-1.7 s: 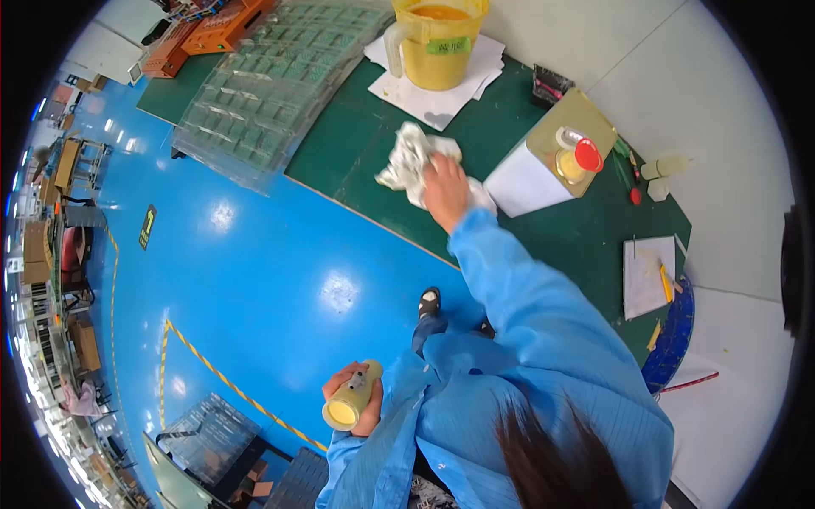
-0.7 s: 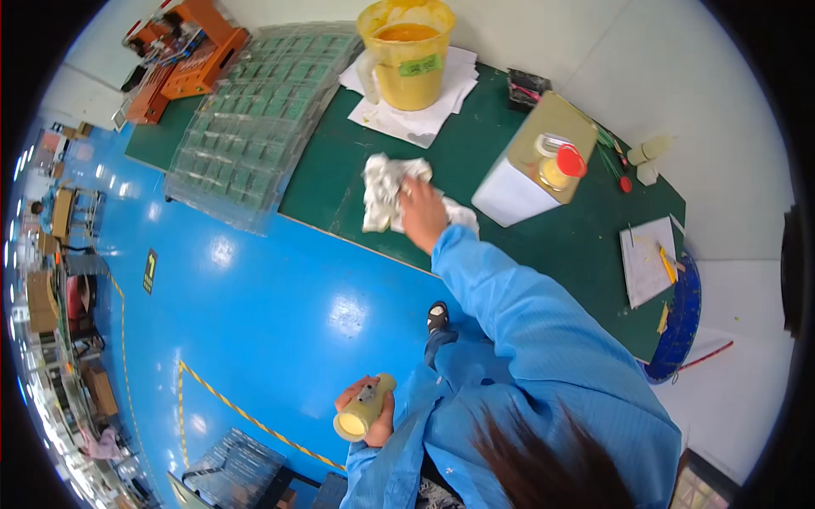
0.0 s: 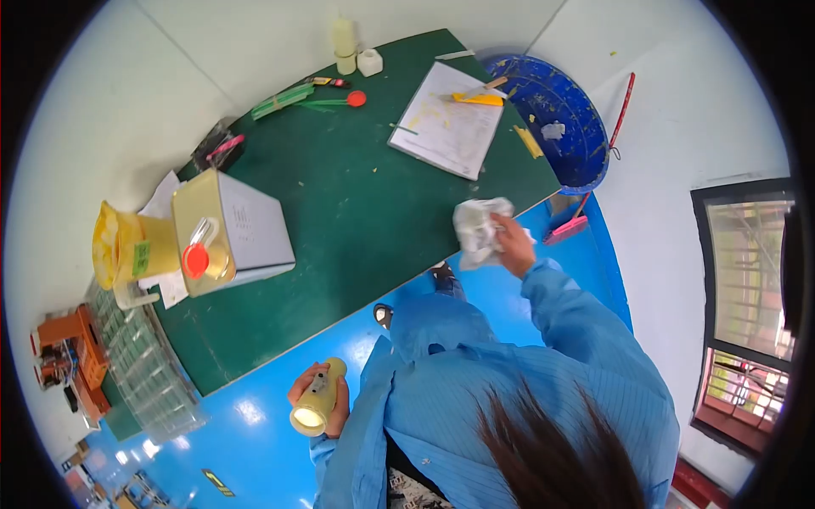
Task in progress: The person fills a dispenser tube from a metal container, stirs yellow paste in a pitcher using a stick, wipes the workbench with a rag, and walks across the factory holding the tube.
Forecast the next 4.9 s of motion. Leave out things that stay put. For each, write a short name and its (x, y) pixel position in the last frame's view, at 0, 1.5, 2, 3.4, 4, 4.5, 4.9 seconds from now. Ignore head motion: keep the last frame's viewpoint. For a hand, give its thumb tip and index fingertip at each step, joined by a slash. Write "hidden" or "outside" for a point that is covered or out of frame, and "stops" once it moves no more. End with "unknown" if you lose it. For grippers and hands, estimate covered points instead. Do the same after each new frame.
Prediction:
white rag: (479, 230) (423, 35) stops
yellow dispenser tube: (318, 397) (431, 230) (436, 267) (411, 363) (362, 466) (302, 493) (256, 494)
yellow utility knife: (478, 99) (478, 99) (473, 108) (484, 137) stops
long flat paste-stained spatula: (481, 89) (474, 113) (461, 109) (483, 139) stops
left hand: (340, 379)/(309, 374) (448, 218)/(414, 204) (450, 244)/(415, 241) (424, 333)/(393, 344) (363, 445)/(344, 458) (297, 475)/(286, 491) (253, 478)/(241, 490)
right hand: (500, 245)/(494, 229) (498, 97)/(491, 90) (488, 101)/(481, 94) (499, 161)/(504, 137) (371, 354)/(363, 346) (278, 394)/(284, 382) (247, 397)/(253, 389)

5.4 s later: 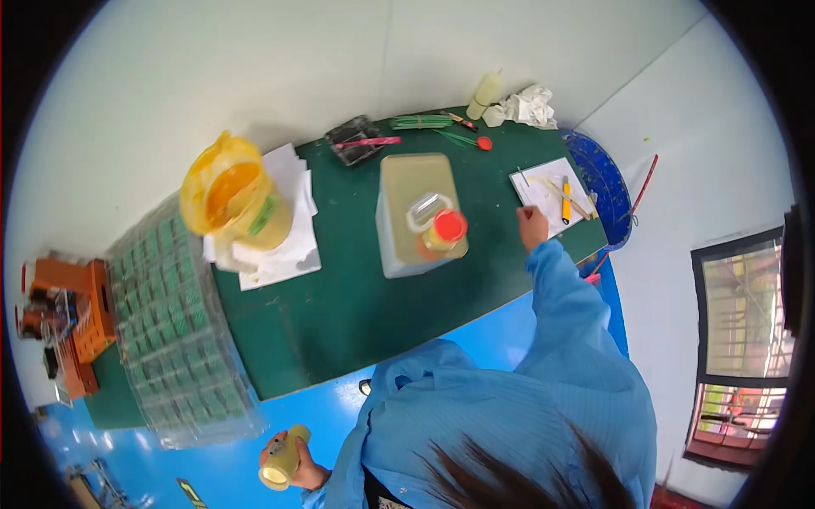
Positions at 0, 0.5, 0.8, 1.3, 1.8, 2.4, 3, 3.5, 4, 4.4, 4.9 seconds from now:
yellow dispenser tube: (284, 458) (288, 387) (281, 373) (225, 364) (207, 369) (209, 350) (207, 347) (208, 355) (208, 359) (211, 365) (229, 360)
thin green stick: (523, 177) (519, 175) (520, 139) (210, 180) (217, 193) hidden hidden (216, 180) (209, 203) (217, 177) (242, 171)
left hand: (298, 440)/(271, 441) (312, 371)/(273, 362) (305, 354)/(271, 346) (245, 347)/(215, 340) (227, 354)/(198, 347) (231, 338)/(203, 329) (228, 334)/(200, 326) (229, 342)/(200, 335) (229, 346)/(200, 338) (231, 350)/(202, 344) (254, 346)/(222, 338)
right hand: (519, 208)/(523, 210) (524, 183)/(528, 188) (524, 147)/(526, 148) (223, 157)/(217, 160) (225, 180)/(222, 184) (216, 210)/(217, 209) (229, 182)/(230, 183) (220, 169)/(217, 173) (224, 186)/(224, 186) (231, 165)/(230, 169) (258, 148)/(254, 151)

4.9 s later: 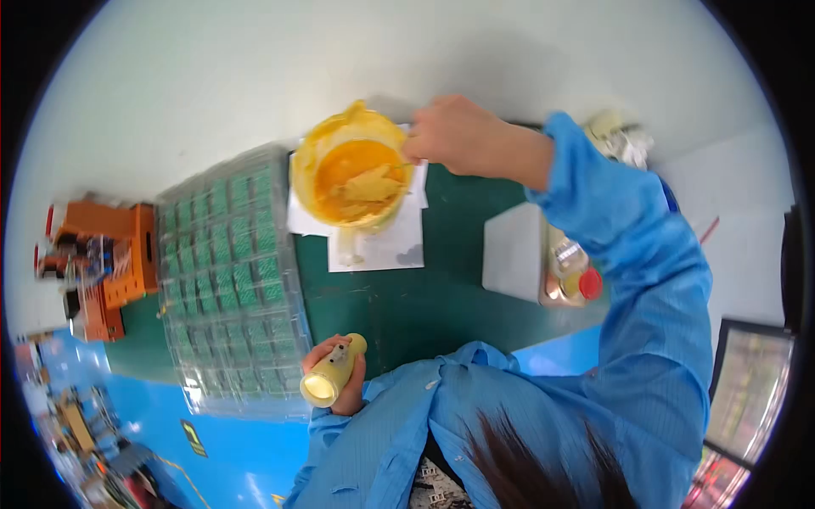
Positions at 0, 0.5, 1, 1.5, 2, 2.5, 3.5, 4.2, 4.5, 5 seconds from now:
yellow dispenser tube: (332, 370) (392, 366) (437, 379) (426, 407) outside outside outside outside outside outside
thin green stick: (397, 167) (615, 154) hidden hidden hidden hidden hidden hidden hidden hidden
left hand: (361, 356)/(328, 347) (415, 356)/(391, 340) (455, 364)/(430, 351) (445, 387)/(418, 380) (399, 501)/outside outside outside outside outside outside
right hand: (424, 145)/(419, 147) (622, 163)/(621, 161) (616, 217)/(615, 219) (607, 219)/(600, 216) (482, 375)/(480, 369) (399, 464)/(399, 457) outside outside outside outside

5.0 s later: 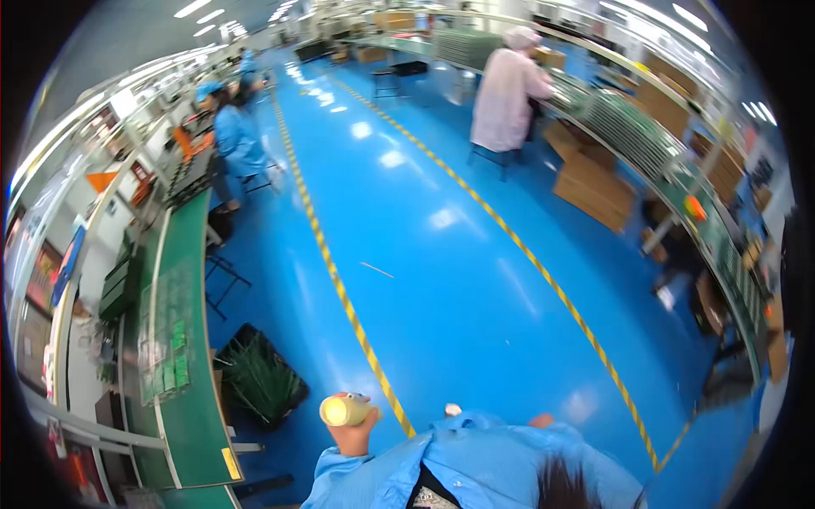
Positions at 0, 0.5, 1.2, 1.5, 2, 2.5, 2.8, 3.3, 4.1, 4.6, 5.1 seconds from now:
yellow dispenser tube: (344, 410) (299, 192) (294, 101) (287, 91) (283, 76) (275, 70) (274, 68) (269, 66) (277, 55) (286, 49) (295, 44)
left hand: (375, 410)/(346, 398) (311, 190)/(300, 187) (303, 100)/(295, 99) (293, 90)/(289, 89) (288, 75)/(283, 75) (279, 69)/(276, 69) (277, 67)/(275, 67) (273, 65)/(269, 65) (280, 54)/(277, 55) (288, 49)/(286, 49) (297, 44)/(296, 44)
right hand: (525, 431)/(527, 427) (427, 234)/(423, 236) (351, 118)/(353, 117) (337, 113)/(342, 114) (338, 101)/(341, 102) (307, 80)/(308, 83) (308, 81)/(311, 83) (301, 86)/(301, 88) (286, 36)/(285, 36) (287, 31)/(287, 31) (295, 28)/(295, 28)

